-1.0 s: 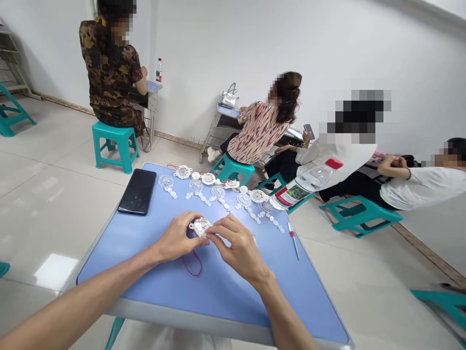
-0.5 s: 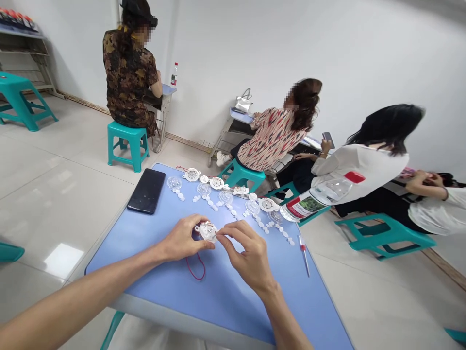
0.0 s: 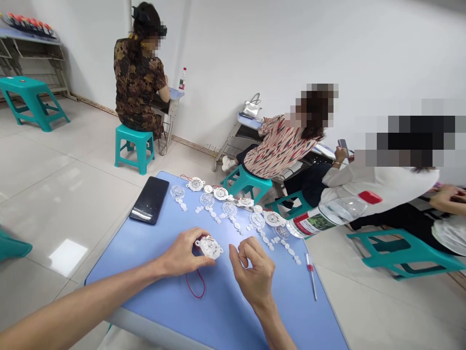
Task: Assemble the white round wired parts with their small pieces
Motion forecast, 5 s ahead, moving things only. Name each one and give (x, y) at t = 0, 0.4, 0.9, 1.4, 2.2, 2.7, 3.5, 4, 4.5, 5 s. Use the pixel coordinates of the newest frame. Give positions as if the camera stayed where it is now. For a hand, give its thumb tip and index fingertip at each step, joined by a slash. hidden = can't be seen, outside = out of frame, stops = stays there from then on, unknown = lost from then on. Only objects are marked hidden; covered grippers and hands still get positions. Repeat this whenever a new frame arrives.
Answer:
right hand: (235, 246)/(249, 268) (236, 246)/(245, 264) (229, 242)/(227, 241) (231, 237)/(228, 234) (234, 233)/(230, 231) (217, 225)/(214, 222) (188, 208)/(183, 206) (189, 210)/(185, 211) (188, 213)/(184, 212) (191, 211)/(182, 211)

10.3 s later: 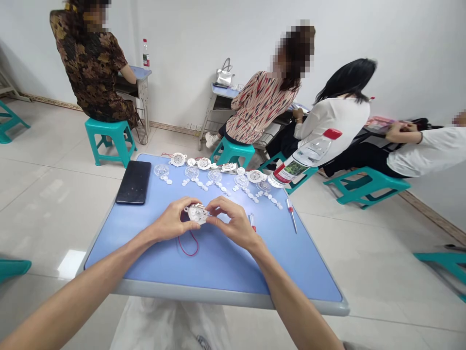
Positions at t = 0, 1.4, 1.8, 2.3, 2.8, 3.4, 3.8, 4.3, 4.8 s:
small white plastic gear: (170, 182) (170, 182) (170, 182) (167, 185) (168, 185) (166, 183) (181, 186) (211, 200) (208, 203)
right hand: (207, 217)/(206, 213) (204, 220)/(202, 216) (177, 183)/(175, 183) (165, 184)/(171, 183) (169, 186)/(170, 184) (171, 186)/(164, 183) (183, 190)/(180, 187) (215, 199)/(209, 197) (209, 203)/(204, 200)

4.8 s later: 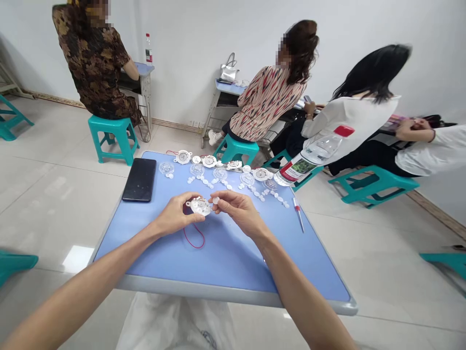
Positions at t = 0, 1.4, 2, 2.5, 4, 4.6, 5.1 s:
small white plastic gear: (216, 200) (208, 205) (207, 208) stops
right hand: (217, 200)/(211, 197) (211, 205)/(203, 204) (209, 207)/(205, 205) stops

